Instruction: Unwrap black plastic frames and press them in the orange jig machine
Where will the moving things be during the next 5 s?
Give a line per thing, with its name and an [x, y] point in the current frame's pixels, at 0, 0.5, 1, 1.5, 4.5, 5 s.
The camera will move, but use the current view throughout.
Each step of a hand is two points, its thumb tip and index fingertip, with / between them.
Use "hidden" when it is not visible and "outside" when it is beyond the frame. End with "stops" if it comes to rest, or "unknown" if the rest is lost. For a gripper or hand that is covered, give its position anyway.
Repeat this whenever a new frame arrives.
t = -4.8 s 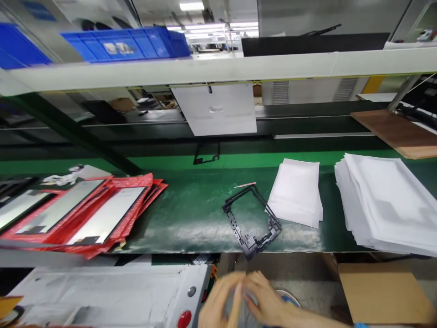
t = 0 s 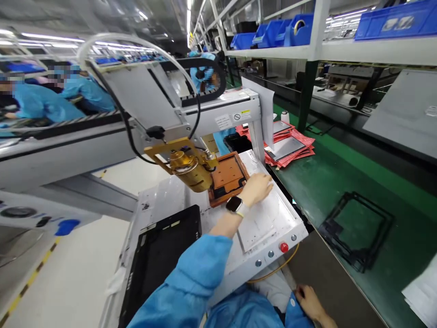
orange hinged jig lid: [227, 177] [241, 213] [227, 219] [215, 226] hidden hidden
thin black plastic frame: [227, 179] [227, 179] [246, 226] [254, 226] [430, 193] [423, 179]
left hand: [272, 185]/[270, 184] [264, 192]/[261, 194] [249, 188]/[244, 204] [221, 192]/[224, 201] unknown

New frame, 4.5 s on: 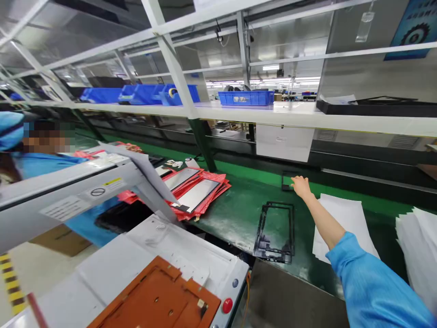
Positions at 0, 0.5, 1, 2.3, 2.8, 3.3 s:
thin black plastic frame: [294, 181] [287, 175] stops
thin black plastic frame: [275, 231] [278, 226] [157, 326] hidden hidden hidden
white foam wrapping: [422, 251] [422, 251] hidden outside outside [318, 223]
stack of black plastic frames: hidden hidden hidden outside outside [324, 227]
right hand: [289, 185]/[290, 183] [278, 253]/[276, 253] outside outside outside [332, 208]/[337, 214]

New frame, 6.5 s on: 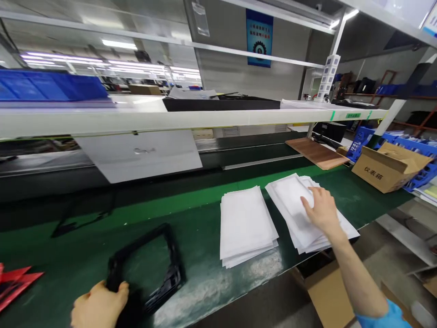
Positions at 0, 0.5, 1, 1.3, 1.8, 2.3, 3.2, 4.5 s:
left hand: [126, 277]/[107, 283] [188, 268]/[186, 256] outside unknown

